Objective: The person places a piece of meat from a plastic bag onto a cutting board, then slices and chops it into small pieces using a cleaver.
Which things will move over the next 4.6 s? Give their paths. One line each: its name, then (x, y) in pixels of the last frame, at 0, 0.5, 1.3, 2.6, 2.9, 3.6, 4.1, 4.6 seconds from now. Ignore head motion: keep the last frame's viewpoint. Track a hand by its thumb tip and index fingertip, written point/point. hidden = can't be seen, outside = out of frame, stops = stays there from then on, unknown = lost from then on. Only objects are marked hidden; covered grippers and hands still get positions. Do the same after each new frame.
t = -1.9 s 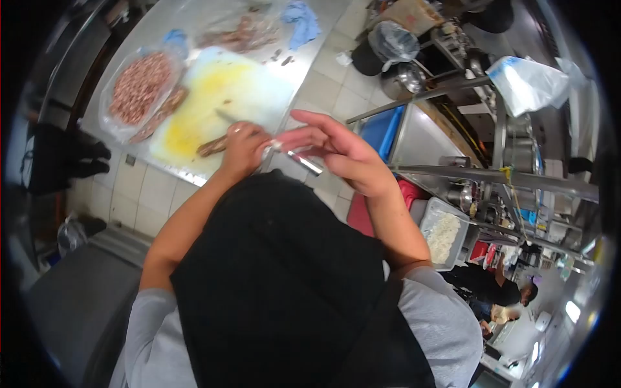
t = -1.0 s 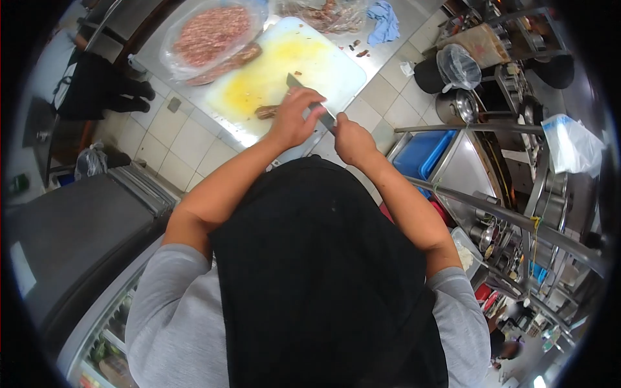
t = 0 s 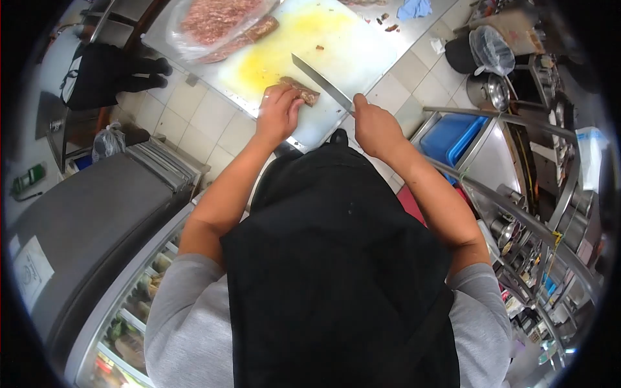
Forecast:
steel cleaver: (328, 88) (321, 95) (320, 91) (320, 94) (302, 83) (303, 86) (314, 95) (310, 91)
right hand: (362, 120)/(362, 110) (359, 131)/(358, 120) (359, 122)/(359, 115) (359, 127)/(362, 122) (338, 116)/(337, 108) (340, 119)/(337, 108) (357, 131)/(354, 120) (349, 121)/(346, 111)

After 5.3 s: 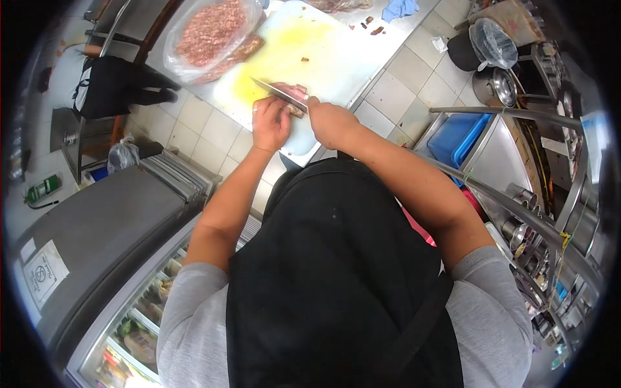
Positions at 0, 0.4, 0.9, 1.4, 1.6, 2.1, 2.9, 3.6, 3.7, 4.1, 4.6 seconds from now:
steel cleaver: (286, 97) (298, 107) (292, 108) (283, 100) (282, 98) (280, 96) (283, 100) (278, 99) (275, 98) (288, 104) (275, 91)
left hand: (286, 108)/(284, 102) (283, 110)/(282, 105) (284, 110)/(282, 105) (284, 110)/(282, 104) (283, 111)/(282, 104) (279, 110)/(273, 101) (274, 105)/(273, 99) stops
right hand: (322, 120)/(320, 111) (339, 135)/(336, 124) (334, 129)/(332, 120) (322, 116)/(319, 106) (320, 117)/(317, 105) (315, 114)/(314, 105) (324, 113)/(319, 103) (307, 111)/(310, 103) (305, 110)/(309, 102) (319, 120)/(322, 110) (305, 109)/(308, 99)

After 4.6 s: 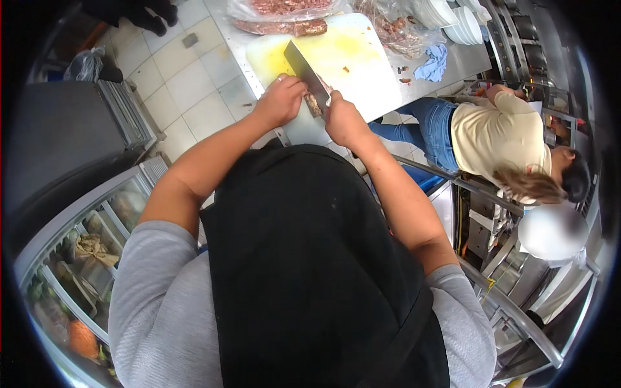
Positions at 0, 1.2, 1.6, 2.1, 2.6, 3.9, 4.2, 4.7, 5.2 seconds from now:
steel cleaver: (311, 81) (314, 92) (312, 88) (310, 89) (316, 98) (378, 107) (366, 108) (366, 104) (364, 103)
short piece of cured meat: (311, 102) (309, 101) (310, 100) (316, 88) (319, 92) (322, 98) (324, 100) (323, 94) (318, 91)
left hand: (300, 93)/(306, 89) (301, 93)/(306, 88) (299, 93)/(305, 88) (300, 92)/(302, 90) (302, 95)/(304, 93) (306, 103)/(319, 94) (309, 110)/(319, 105) (316, 94)/(316, 85) (319, 73)/(315, 68)
right hand: (330, 112)/(336, 104) (337, 126)/(338, 116) (330, 123)/(332, 113) (327, 124)/(329, 110) (331, 139)/(333, 124) (375, 132)/(373, 128) (368, 132)/(374, 128) stops

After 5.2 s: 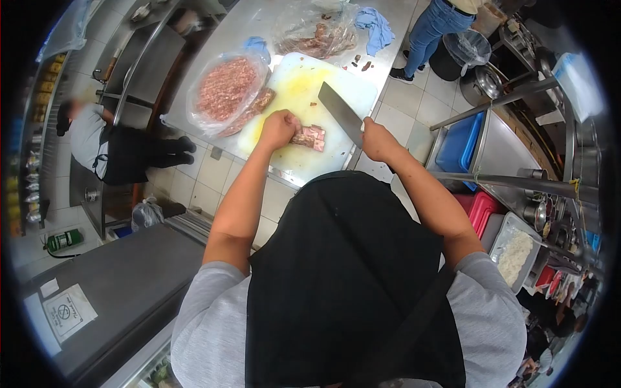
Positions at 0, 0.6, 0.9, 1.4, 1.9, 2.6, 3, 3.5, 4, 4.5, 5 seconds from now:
left hand: (296, 124)/(292, 122) (295, 126)/(296, 121) (294, 131)/(293, 129) (299, 146)/(299, 132) (300, 146)/(297, 134) (287, 136)/(293, 127) (323, 148)/(314, 123) (326, 144)/(317, 128) (321, 144)/(318, 126) (321, 142)/(312, 117) (284, 146)/(280, 137)
right hand: (365, 136)/(368, 129) (364, 135)/(368, 127) (366, 140)/(364, 127) (366, 141)/(365, 129) (366, 143)/(364, 129) (362, 148)/(361, 131) (358, 148)/(359, 130) (357, 145)/(358, 135) stops

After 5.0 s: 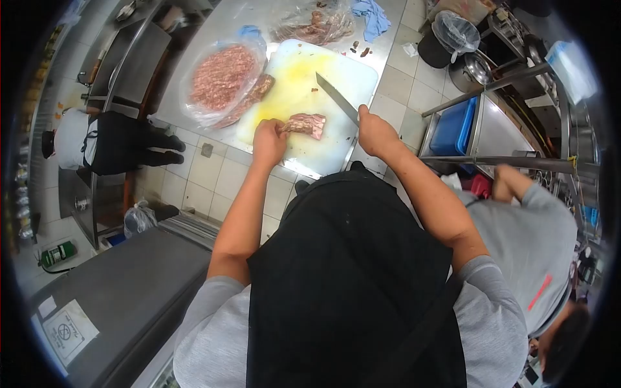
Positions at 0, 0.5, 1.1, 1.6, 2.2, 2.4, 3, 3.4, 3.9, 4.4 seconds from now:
steel cleaver: (342, 102) (341, 102) (341, 102) (329, 124) (312, 124) (313, 129) (317, 118) (322, 139) (343, 116) (334, 120)
short piece of cured meat: (304, 125) (304, 124) (314, 129) (320, 135) (318, 136) (318, 138) (321, 139) (321, 139) (321, 139) (315, 139)
thin meat trimming: hidden hidden hidden hidden hidden hidden (332, 112) (336, 126) (305, 108) hidden
left hand: (286, 134)/(281, 125) (290, 132)/(292, 122) (332, 133)/(321, 119) (330, 135)/(309, 116) (317, 141)/(312, 131) (317, 143)/(311, 132) (297, 124)/(286, 115) (330, 131)/(327, 127) (304, 109)/(307, 105) (311, 146)/(309, 134)
right hand: (367, 127)/(367, 118) (367, 128)/(365, 120) (368, 128)/(366, 118) (363, 144)/(359, 135) (355, 139)/(348, 130) (353, 140)/(348, 134) (365, 132)/(357, 125) (368, 143)/(360, 139) (375, 133)/(372, 125) (363, 132)/(363, 124)

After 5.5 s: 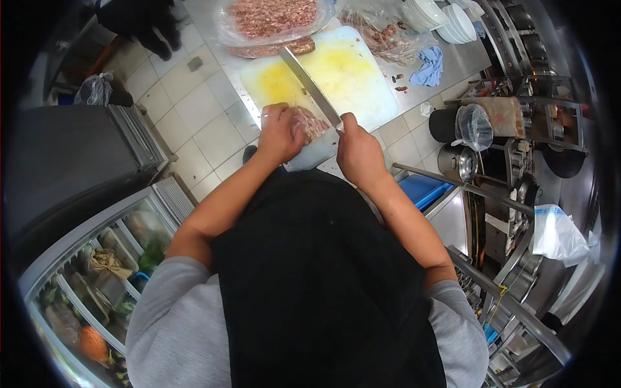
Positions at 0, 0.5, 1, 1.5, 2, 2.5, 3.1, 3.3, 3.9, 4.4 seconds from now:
steel cleaver: (316, 94) (311, 95) (310, 96) (310, 102) (310, 111) (308, 113) (311, 121) (302, 108) (303, 114) (303, 114)
right hand: (341, 136)/(345, 128) (342, 140)/(341, 129) (336, 135)/(338, 125) (334, 139)/(338, 130) (340, 146)/(339, 135) (338, 144)/(336, 135) (342, 154)/(341, 145) (331, 141)/(330, 128) (334, 148)/(333, 137) (334, 147)/(333, 136)

